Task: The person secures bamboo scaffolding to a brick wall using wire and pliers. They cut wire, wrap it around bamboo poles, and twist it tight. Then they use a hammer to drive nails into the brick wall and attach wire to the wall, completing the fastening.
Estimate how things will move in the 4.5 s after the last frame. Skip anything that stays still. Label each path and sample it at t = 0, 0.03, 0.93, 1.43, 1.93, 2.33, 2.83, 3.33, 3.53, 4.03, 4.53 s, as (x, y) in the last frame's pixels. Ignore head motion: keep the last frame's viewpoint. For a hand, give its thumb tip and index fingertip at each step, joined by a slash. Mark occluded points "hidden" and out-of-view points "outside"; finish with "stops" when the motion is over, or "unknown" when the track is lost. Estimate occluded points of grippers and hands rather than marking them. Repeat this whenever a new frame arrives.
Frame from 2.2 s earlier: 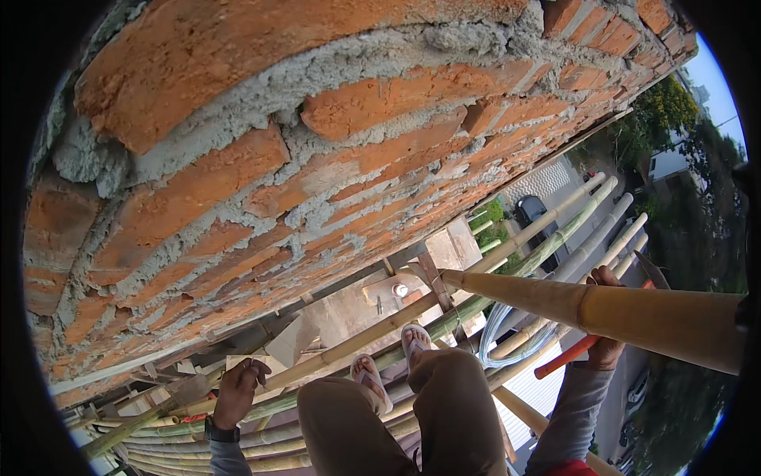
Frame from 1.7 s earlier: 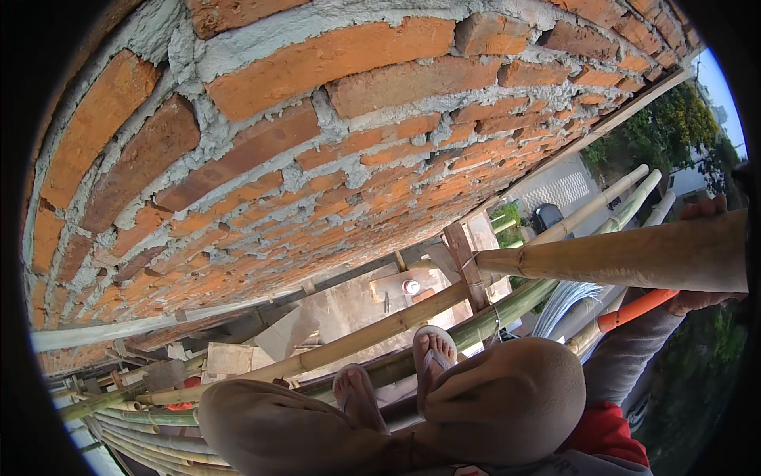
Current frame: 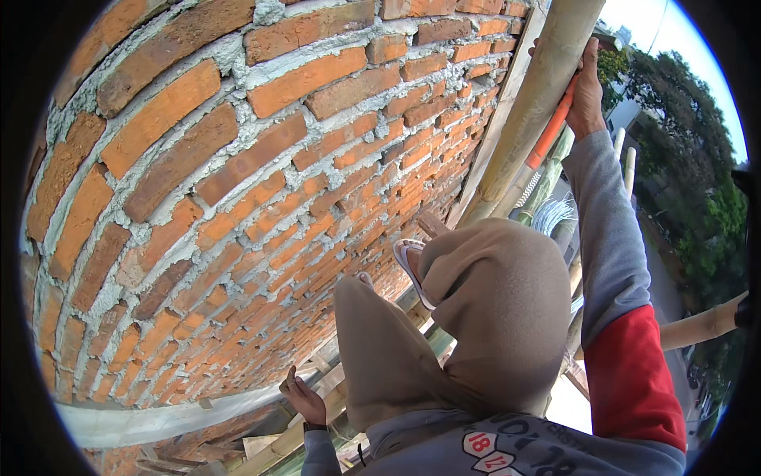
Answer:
orange-handled hammer: (564, 109) (564, 109) (571, 98) (608, 111) (512, 128) (485, 75) (497, 34) outside outside outside outside
metal nail: hidden hidden (407, 64) outside outside outside outside stops
left hand: (301, 378)/(295, 367) (292, 368)/(287, 358) (413, 62)/(412, 58) outside outside outside outside outside outside stops
right hand: (593, 46)/(551, 38) (592, 46)/(551, 39) (573, 61)/(561, 84) (598, 75)/(591, 100) (491, 120)/(492, 143) (486, 90)/(481, 83) (498, 48)/(466, 48) outside/(463, 2) outside outside outside

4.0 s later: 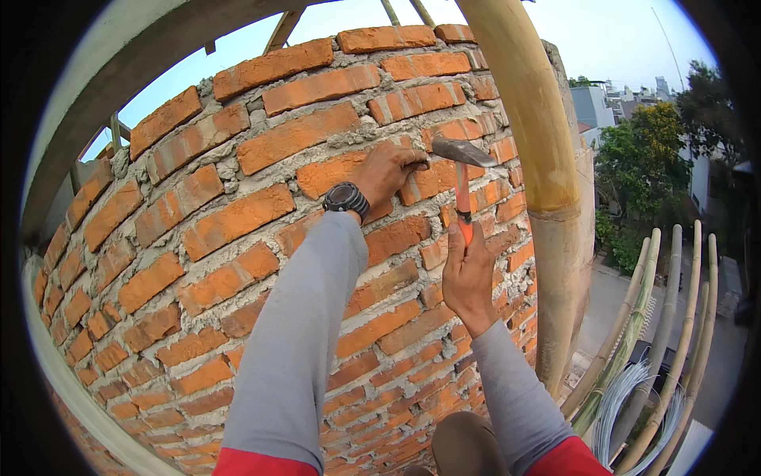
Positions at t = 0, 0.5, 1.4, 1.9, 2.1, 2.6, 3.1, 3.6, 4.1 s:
orange-handled hammer: (464, 205) (489, 202) (458, 205) (593, 295) (486, 196) (508, 193) (621, 258) (591, 301) (467, 209)
left hand: (420, 168)/(421, 162) (420, 169)/(423, 162) (419, 170)/(423, 163) (419, 166)/(424, 160) (420, 168)/(425, 160) (413, 163)/(423, 154) (298, 115)/(292, 93) (299, 129)/(294, 101) (300, 133)/(296, 104)
right hand: (457, 226)/(459, 231) (471, 233)/(464, 248) (455, 226)/(457, 243) (493, 237)/(480, 238) (472, 224)/(475, 234) (500, 245)/(493, 248) (562, 279)/(522, 277) (498, 243)/(487, 262) (469, 224)/(475, 252)

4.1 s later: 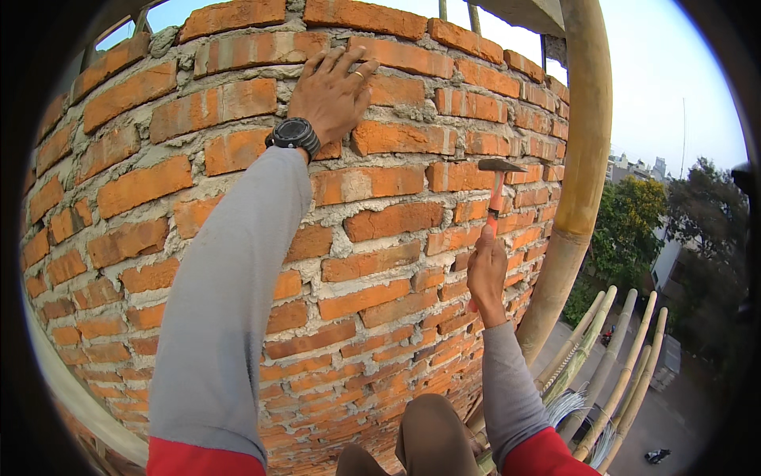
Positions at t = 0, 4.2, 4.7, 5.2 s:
orange-handled hammer: (493, 212) (470, 264) (476, 269) (521, 246)
right hand: (494, 224)/(486, 250) (468, 290)/(450, 307) (473, 294)/(457, 313) (506, 270)/(483, 289)

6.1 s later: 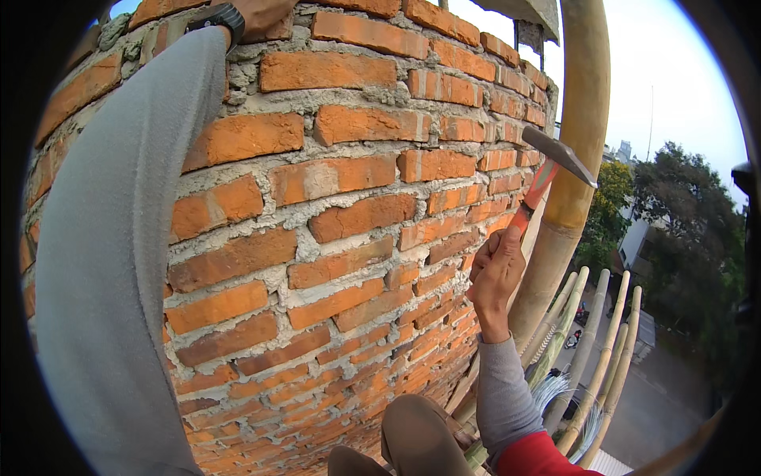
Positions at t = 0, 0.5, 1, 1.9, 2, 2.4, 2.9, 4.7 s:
orange-handled hammer: (530, 200) (623, 251) (659, 328) (597, 304) (457, 209) (464, 191) (466, 207) (451, 207)
right hand: (527, 231)/(501, 253) (559, 263)/(523, 269) (591, 276)/(543, 260) (576, 296)/(541, 260) (441, 224)/(453, 218) (486, 217)/(465, 222) (441, 224)/(442, 218) (444, 218)/(439, 251)

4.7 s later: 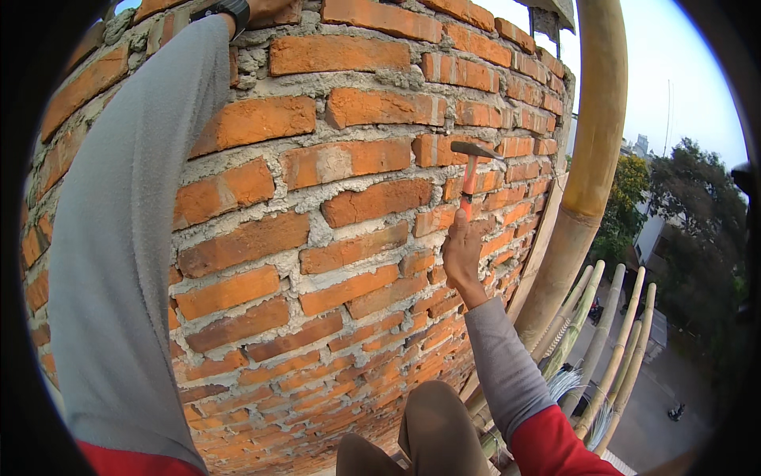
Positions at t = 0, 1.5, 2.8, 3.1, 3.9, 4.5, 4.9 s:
orange-handled hammer: (467, 193) (503, 188) (453, 393) (509, 458) (545, 467) (578, 460) (583, 455)
right hand: (460, 204)/(455, 238) (500, 220)/(476, 240) (460, 393)/(459, 391) (506, 456)/(507, 459) (541, 473)/outside (570, 459)/(567, 474) (575, 458)/(576, 470)

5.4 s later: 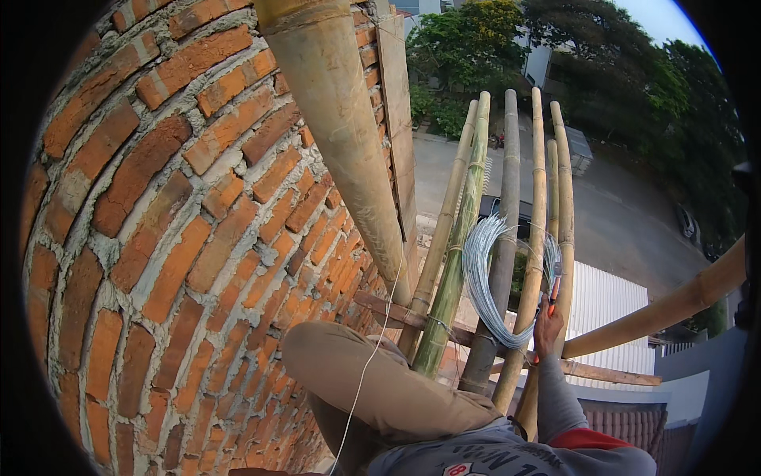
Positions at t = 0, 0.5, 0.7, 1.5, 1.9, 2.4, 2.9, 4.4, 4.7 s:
orange-handled hammer: (553, 297) (358, 261) hidden hidden hidden hidden hidden hidden hidden
single strand of tie wire: (363, 378) (313, 424) hidden hidden hidden (105, 427) (149, 267) (177, 56) (186, 57)
left hand: outside/(317, 475) outside outside outside outside (123, 464)/(126, 448) (190, 334)/(198, 323) (150, 73)/(148, 68) (155, 68)/(157, 60)
right hand: (544, 296)/(541, 308) (345, 298)/(352, 275) unknown

